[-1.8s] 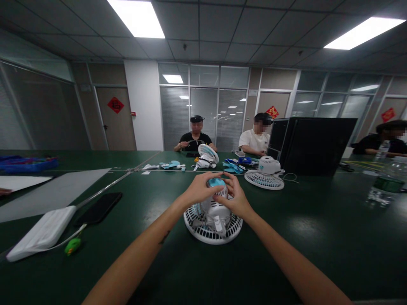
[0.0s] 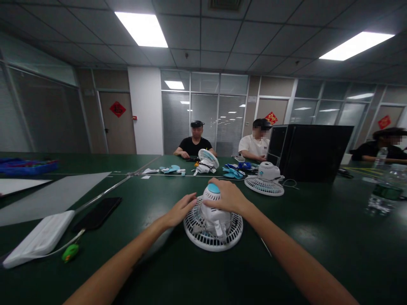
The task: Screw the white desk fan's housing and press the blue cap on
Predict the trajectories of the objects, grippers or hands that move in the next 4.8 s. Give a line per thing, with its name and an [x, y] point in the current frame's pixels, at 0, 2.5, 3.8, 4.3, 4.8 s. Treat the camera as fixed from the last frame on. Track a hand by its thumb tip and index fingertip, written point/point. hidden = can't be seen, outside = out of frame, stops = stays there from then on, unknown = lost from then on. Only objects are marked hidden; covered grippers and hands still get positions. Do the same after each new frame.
white desk fan: [214, 220] [301, 215] [298, 199] [293, 193] [271, 200]
round blue cap: [214, 188] [307, 263] [302, 259] stops
left hand: [197, 200]/[198, 193] [190, 215]/[190, 207] stops
right hand: [205, 202]/[207, 186] [302, 257]/[310, 263] [316, 182]/[313, 180] [317, 201]/[294, 189] unknown

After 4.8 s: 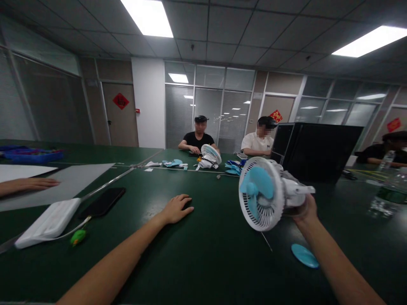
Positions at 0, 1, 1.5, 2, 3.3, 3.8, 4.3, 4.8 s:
white desk fan: [274, 197] [218, 210] stops
blue-handled screwdriver: [267, 242] [267, 242] [267, 242] [267, 242] [267, 242] [261, 231] [255, 196] [229, 165]
left hand: [193, 208]/[193, 200] [209, 211]/[208, 193] [210, 212]/[208, 194] [208, 208]/[208, 193] [225, 196]/[221, 177] stops

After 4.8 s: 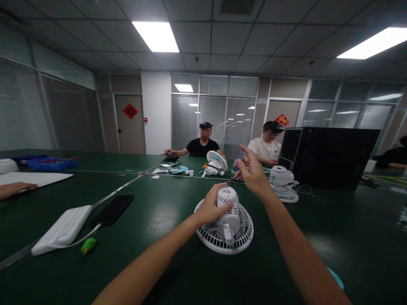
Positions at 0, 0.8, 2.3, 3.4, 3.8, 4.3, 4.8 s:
left hand: [231, 205]/[228, 186] [231, 204]/[227, 186] [230, 195]/[230, 197] stops
right hand: [236, 161]/[238, 147] [233, 169]/[228, 156] [232, 165]/[229, 163] [235, 164]/[234, 163] stops

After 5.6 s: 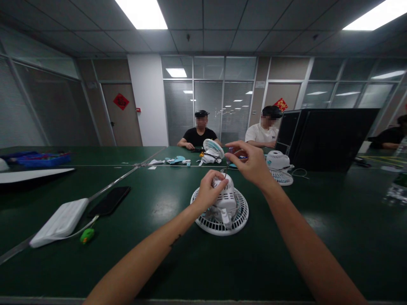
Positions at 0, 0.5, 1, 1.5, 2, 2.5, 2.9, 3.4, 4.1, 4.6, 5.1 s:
round blue cap: [321, 248] [321, 248] [321, 248] [321, 248] [321, 248] [321, 248] [321, 248] [321, 248] [316, 251] [258, 191] [221, 176]
blue-handled screwdriver: [228, 159] [228, 159] [227, 159] [227, 159] [226, 159] [227, 159] [240, 149] [268, 216] stops
left hand: [226, 181]/[223, 182] [226, 180]/[223, 184] [226, 180]/[223, 184] [226, 180]/[224, 184] [227, 180]/[224, 184] [227, 182]/[223, 184] [228, 186]/[223, 186] [227, 187]/[220, 174] [227, 187]/[219, 172] [227, 188]/[215, 164] [227, 189]/[217, 170]
right hand: [226, 154]/[224, 148] [225, 154]/[224, 146] [225, 153]/[221, 142] [224, 155]/[220, 142] [225, 155]/[220, 144] [227, 156]/[220, 146] [239, 143]/[244, 135] [259, 204]/[257, 200] [307, 254]/[296, 237] [255, 199]/[251, 185] [216, 180]/[215, 174]

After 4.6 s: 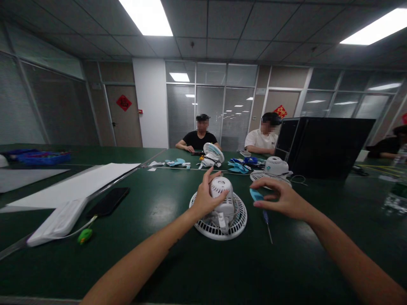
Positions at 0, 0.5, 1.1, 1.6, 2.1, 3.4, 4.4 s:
round blue cap: [257, 196] [222, 180] stops
left hand: [227, 192]/[215, 168] [226, 193]/[217, 174] [227, 193]/[219, 176] [227, 193]/[219, 176] [228, 193]/[218, 173] [227, 181]/[225, 176] [221, 175]/[229, 172]
right hand: [254, 204]/[250, 190] [216, 184]/[215, 178] [218, 187]/[214, 180] [221, 188]/[214, 179] [216, 187]/[220, 181] [220, 202]/[228, 183] [223, 192]/[228, 178]

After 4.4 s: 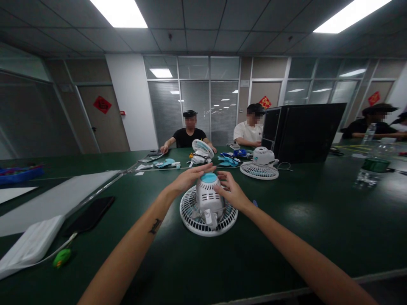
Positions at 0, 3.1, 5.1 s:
white desk fan: [209, 207] [310, 198] hidden
round blue cap: [209, 178] hidden [284, 220]
left hand: [207, 172]/[215, 167] [188, 203]/[187, 196] [188, 203]/[187, 196]

